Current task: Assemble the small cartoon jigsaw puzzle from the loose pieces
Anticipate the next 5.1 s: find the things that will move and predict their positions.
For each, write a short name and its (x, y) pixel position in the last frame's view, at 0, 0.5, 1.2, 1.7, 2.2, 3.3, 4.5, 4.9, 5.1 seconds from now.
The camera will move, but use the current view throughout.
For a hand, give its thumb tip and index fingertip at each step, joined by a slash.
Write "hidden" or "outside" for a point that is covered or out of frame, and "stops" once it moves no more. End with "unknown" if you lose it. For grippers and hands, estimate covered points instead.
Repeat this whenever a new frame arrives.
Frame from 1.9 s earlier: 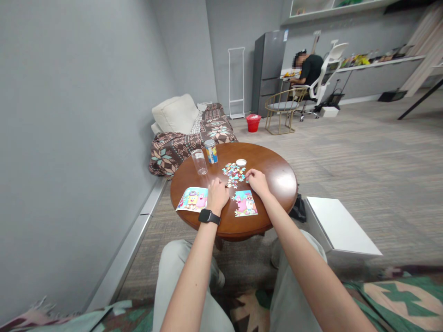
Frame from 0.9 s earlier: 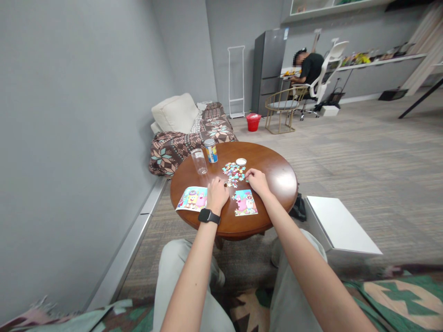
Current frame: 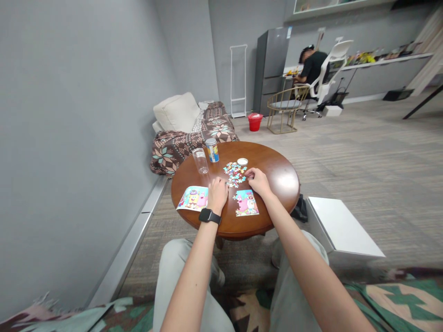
curled cartoon reference picture: (194, 197) (194, 197) (194, 197) (194, 197) (195, 190) (196, 183) stops
left hand: (227, 185)/(227, 185) (226, 185)/(227, 184) (224, 185)/(227, 183) (227, 183)/(228, 181) (227, 179)/(229, 175) (222, 173)/(223, 172) (226, 185)/(232, 185) (224, 189)/(231, 189) (225, 188)/(231, 190)
right hand: (251, 181)/(245, 177) (250, 178)/(248, 174) (252, 178)/(249, 174) (252, 174)/(249, 172) (251, 178)/(246, 174) (250, 178)/(247, 174) (239, 182)/(233, 179) (233, 186)/(234, 183) (234, 187)/(233, 186)

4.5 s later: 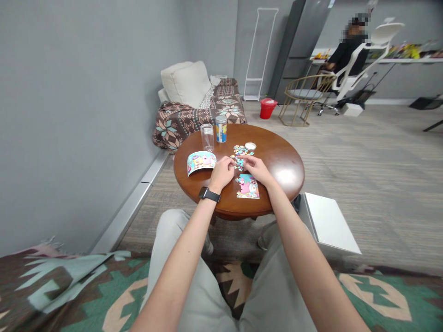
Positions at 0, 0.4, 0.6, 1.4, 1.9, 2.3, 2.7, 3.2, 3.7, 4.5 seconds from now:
left hand: (229, 167)/(236, 167) (227, 171)/(234, 171) (228, 169)/(234, 172) (230, 169)/(235, 172) (230, 171)/(235, 173) (233, 176)/(236, 175) stops
right hand: (244, 165)/(237, 162) (237, 168)/(238, 166) (237, 169)/(236, 169) (237, 173)/(236, 172) (239, 174)/(236, 173) (240, 174)/(237, 174) (243, 170)/(238, 169) stops

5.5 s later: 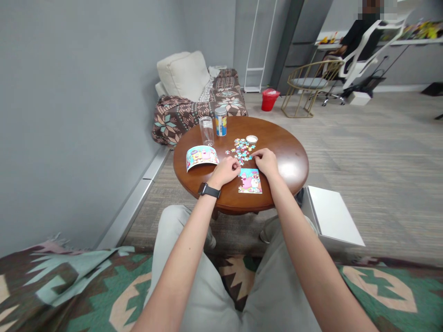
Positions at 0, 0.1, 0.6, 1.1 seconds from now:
left hand: (238, 169)/(239, 170) (242, 171)/(240, 170) (246, 178)/(242, 171) (246, 177)/(241, 171)

